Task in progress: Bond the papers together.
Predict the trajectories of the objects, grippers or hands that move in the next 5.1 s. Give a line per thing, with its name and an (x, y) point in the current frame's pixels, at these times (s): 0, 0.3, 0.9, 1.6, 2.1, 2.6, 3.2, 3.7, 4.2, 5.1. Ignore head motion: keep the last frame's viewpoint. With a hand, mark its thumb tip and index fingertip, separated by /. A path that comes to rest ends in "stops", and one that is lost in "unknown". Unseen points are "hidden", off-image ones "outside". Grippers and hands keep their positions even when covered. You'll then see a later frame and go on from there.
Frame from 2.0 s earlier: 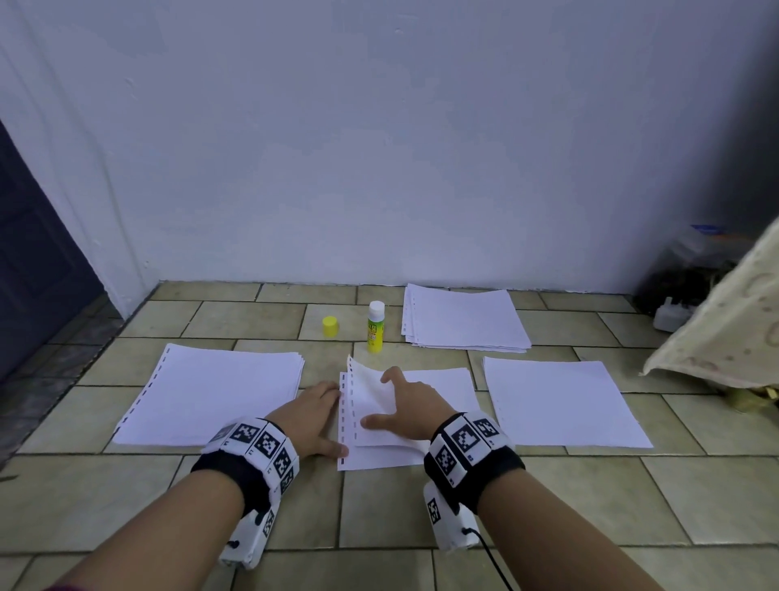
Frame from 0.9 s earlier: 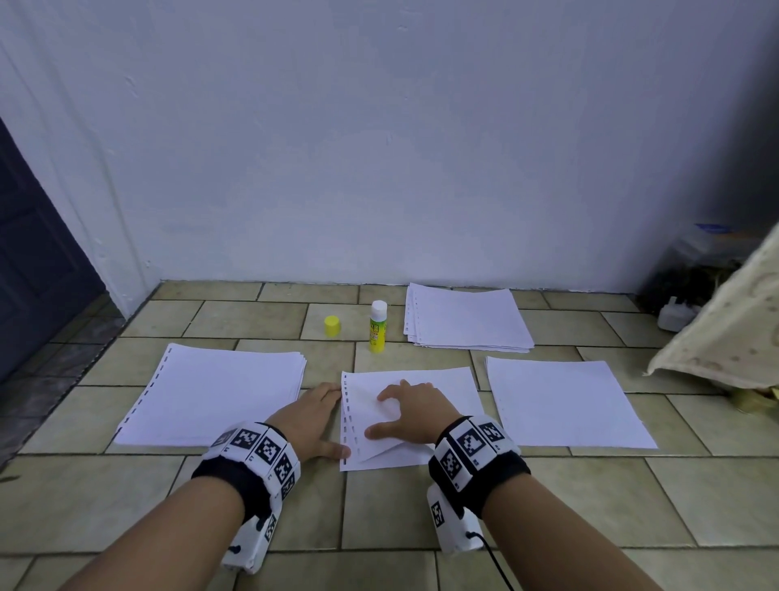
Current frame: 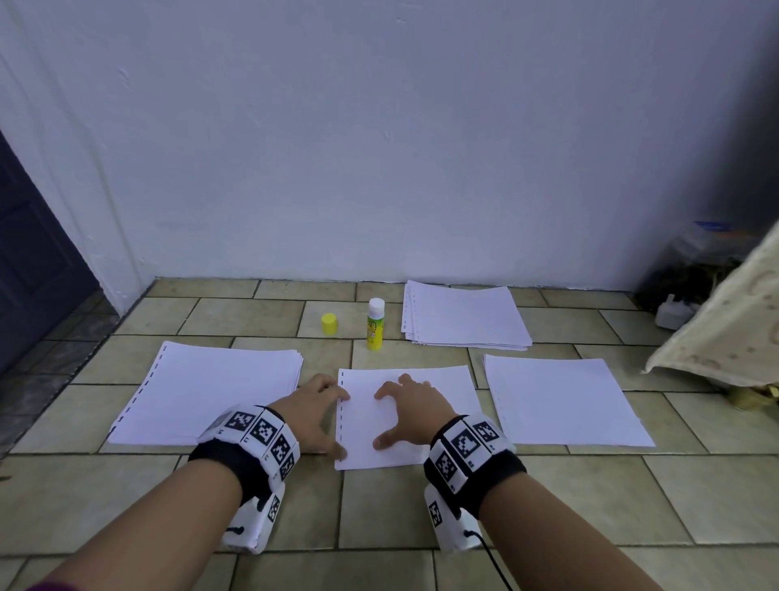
white paper sheet with dashed edge: (408, 417) (408, 416) (407, 417) (408, 420) (392, 421) (385, 435) (389, 439) (396, 442) (398, 424) (390, 415)
left hand: (348, 451)/(350, 387) (349, 454)/(344, 378) (348, 452)/(343, 371) (351, 452)/(363, 378) (367, 414)/(366, 396) (366, 431)/(369, 388) (363, 429)/(355, 378) (364, 429)/(343, 392) (350, 418)/(345, 398) (356, 434)/(326, 405)
right hand: (368, 448)/(376, 397) (374, 447)/(380, 393) (400, 409)/(411, 372) (446, 392)/(445, 377) (398, 420)/(426, 388) (405, 435)/(422, 405) (364, 421)/(345, 375) (397, 411)/(415, 369) (352, 421)/(360, 388) (409, 407)/(418, 373)

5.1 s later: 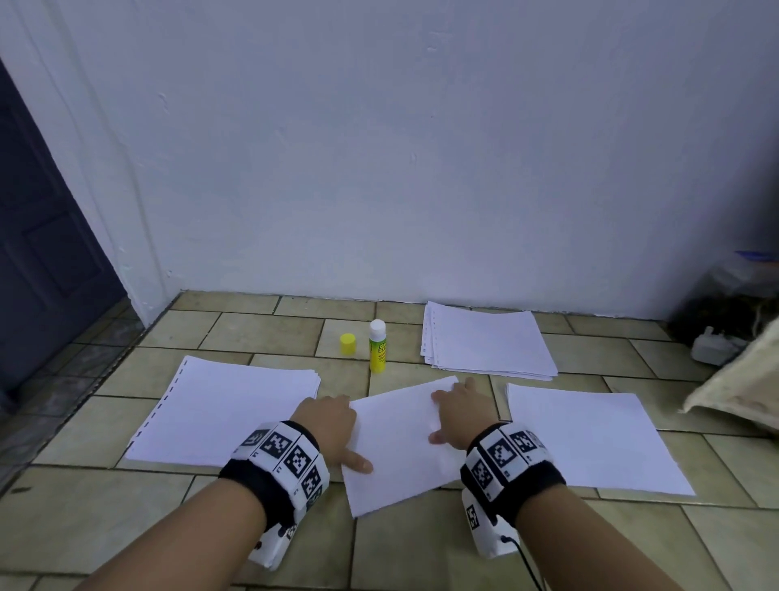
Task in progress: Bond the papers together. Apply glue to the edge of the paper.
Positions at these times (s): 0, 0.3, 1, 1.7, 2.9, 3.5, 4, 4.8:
white paper sheet with dashed edge: (408, 444) (424, 472) (427, 474) (415, 455) (424, 443) (502, 356) (484, 332) (490, 336)
left hand: (372, 463)/(342, 429) (391, 460)/(391, 404) (394, 477)/(377, 412) (355, 497)/(363, 398) (363, 495)/(359, 399) stops
right hand: (427, 435)/(438, 399) (420, 441)/(406, 415) (439, 472)/(447, 405) (458, 453)/(448, 399) (485, 464)/(465, 425) (566, 386)/(543, 353) (532, 345)/(515, 326) (487, 410)/(509, 355)

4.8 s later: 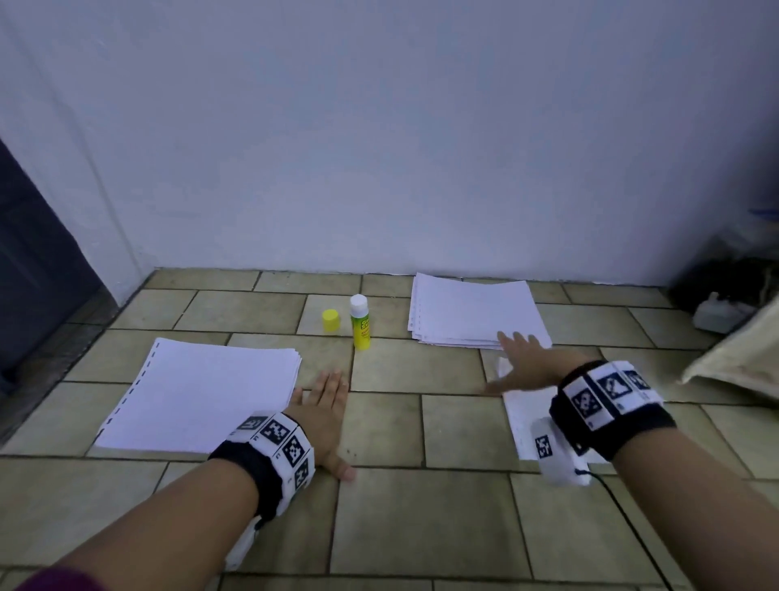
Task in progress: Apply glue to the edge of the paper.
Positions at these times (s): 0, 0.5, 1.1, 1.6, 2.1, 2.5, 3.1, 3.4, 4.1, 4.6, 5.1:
yellow glue stick: (360, 322) (360, 322) (360, 322) (360, 322) (360, 322) (360, 322) (428, 332) (458, 343) (451, 402) (486, 344) (433, 340)
white paper sheet with dashed edge: (202, 395) (202, 395) (203, 397) (363, 418) (379, 413) (375, 414) (379, 411) (379, 407) (381, 407) (392, 429) (386, 428)
left hand: (352, 479)/(342, 376) (356, 457)/(345, 376) (254, 415)/(249, 396) (443, 453)/(402, 460) (399, 445)/(401, 399) (395, 455)/(402, 401) (398, 451)/(403, 396) (404, 449)/(404, 394) (402, 450)/(403, 395) (378, 455)/(381, 406) (393, 452)/(385, 387)
right hand: (476, 387)/(501, 329) (480, 492)/(500, 386) (475, 475)/(499, 383) (523, 399)/(498, 385) (527, 401)/(508, 399) (382, 341)/(394, 317) (409, 328)/(423, 331) (463, 344)/(466, 330) (450, 402)/(441, 386) (485, 351)/(488, 327) (433, 343)/(436, 327)

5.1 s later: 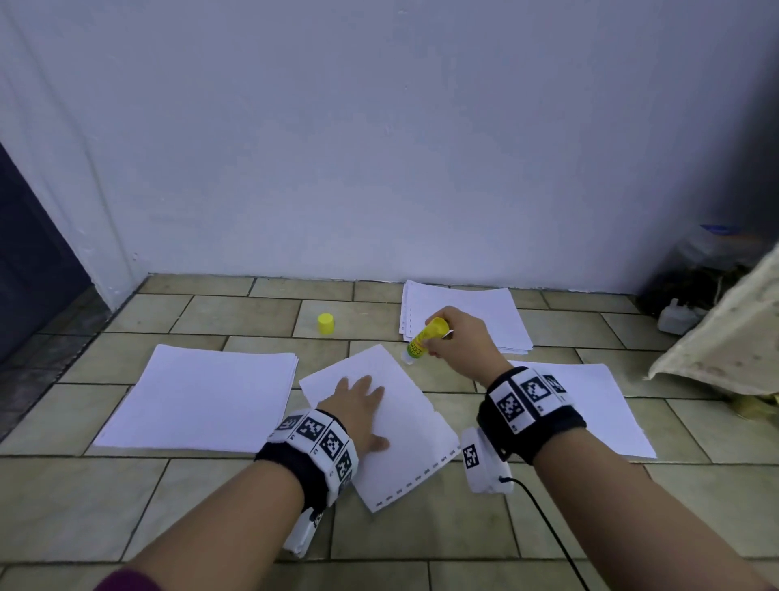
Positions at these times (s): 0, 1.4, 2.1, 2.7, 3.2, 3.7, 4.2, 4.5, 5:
yellow glue stick: (425, 339) (469, 359) (399, 343) (447, 392) (437, 337) (386, 337) (465, 384) (486, 378) (426, 314)
white paper sheet with dashed edge: (380, 424) (379, 430) (365, 428) (371, 428) (400, 437) (403, 425) (406, 423) (405, 423) (398, 405)
left hand: (387, 445)/(379, 386) (387, 456)/(382, 402) (379, 425)/(384, 386) (356, 432)/(381, 389) (388, 439)/(381, 392) (381, 434)/(378, 379) (383, 433)/(380, 380) (355, 405)/(377, 380) (360, 432)/(351, 371)
right hand: (425, 342)/(427, 327) (464, 355)/(468, 344) (402, 344)/(399, 331) (444, 389)/(438, 371) (438, 339)/(438, 323) (386, 340)/(387, 324) (460, 386)/(459, 369) (482, 381)/(488, 371) (419, 331)/(420, 324)

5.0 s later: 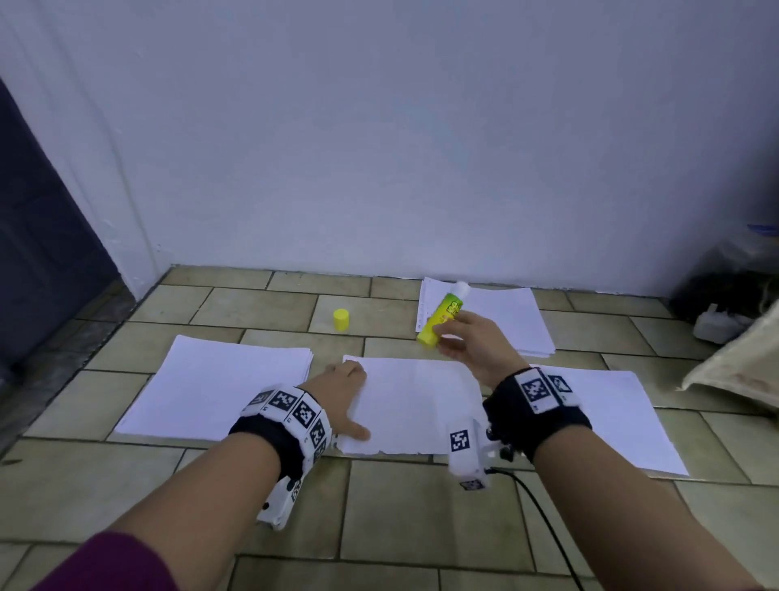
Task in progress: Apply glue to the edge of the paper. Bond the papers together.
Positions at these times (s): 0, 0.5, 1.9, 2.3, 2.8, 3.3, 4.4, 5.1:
yellow glue stick: (443, 314) (386, 319) stops
white paper sheet with dashed edge: (411, 406) (390, 405) (418, 413) (389, 423) (402, 448) (399, 449) hidden hidden
white paper sheet with punched edge: (606, 416) (606, 416) (611, 376) (441, 396) (402, 405) (397, 400) (422, 419) (424, 419)
left hand: (372, 431)/(364, 369) (362, 429)/(366, 362) (368, 440)/(363, 381) (371, 438)/(363, 381) (369, 442)/(360, 373) (357, 440)/(356, 373) (345, 460)/(350, 364) (359, 436)/(354, 364)
right hand: (435, 331)/(436, 323) (387, 328)/(388, 323) (588, 382)/(595, 387) (420, 396)/(432, 377) (375, 403)/(403, 381) (373, 409)/(401, 372) (369, 428)/(395, 384) (386, 433)/(398, 388)

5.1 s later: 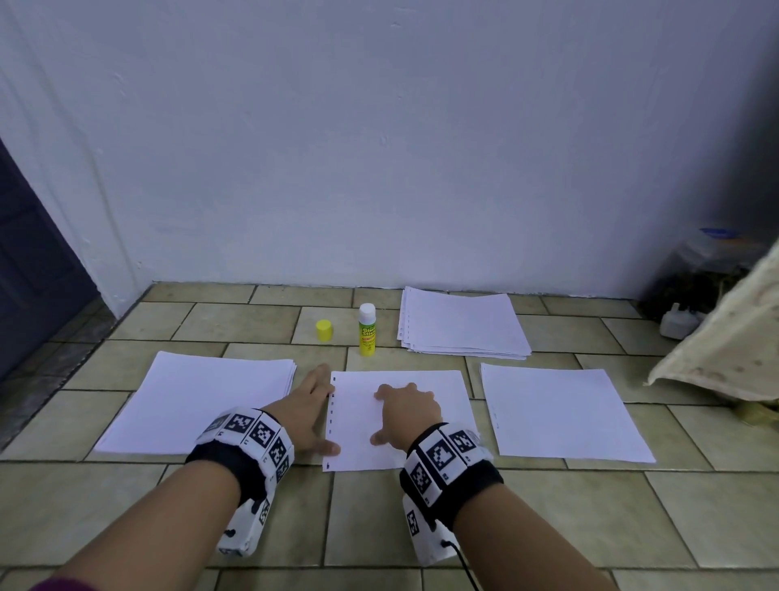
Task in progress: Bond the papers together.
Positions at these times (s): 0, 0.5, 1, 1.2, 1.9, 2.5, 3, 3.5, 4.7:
white paper sheet with punched edge: (400, 419) (401, 419) (401, 418) (399, 418) (386, 438) (385, 463) (397, 454) (400, 455) (390, 429)
left hand: (344, 443)/(338, 373) (344, 437)/(337, 371) (344, 439)/(334, 372) (341, 442)/(338, 376) (351, 471)/(346, 431) (361, 460)/(358, 388) (357, 463)/(349, 383) (349, 431)/(326, 411) (348, 447)/(327, 382)
right hand: (370, 439)/(382, 395) (370, 423)/(358, 373) (440, 404)/(442, 377) (443, 414)/(449, 387) (398, 419)/(419, 394) (382, 433)/(363, 406) (384, 417)/(394, 378) (399, 421)/(389, 399) (430, 423)/(437, 386)

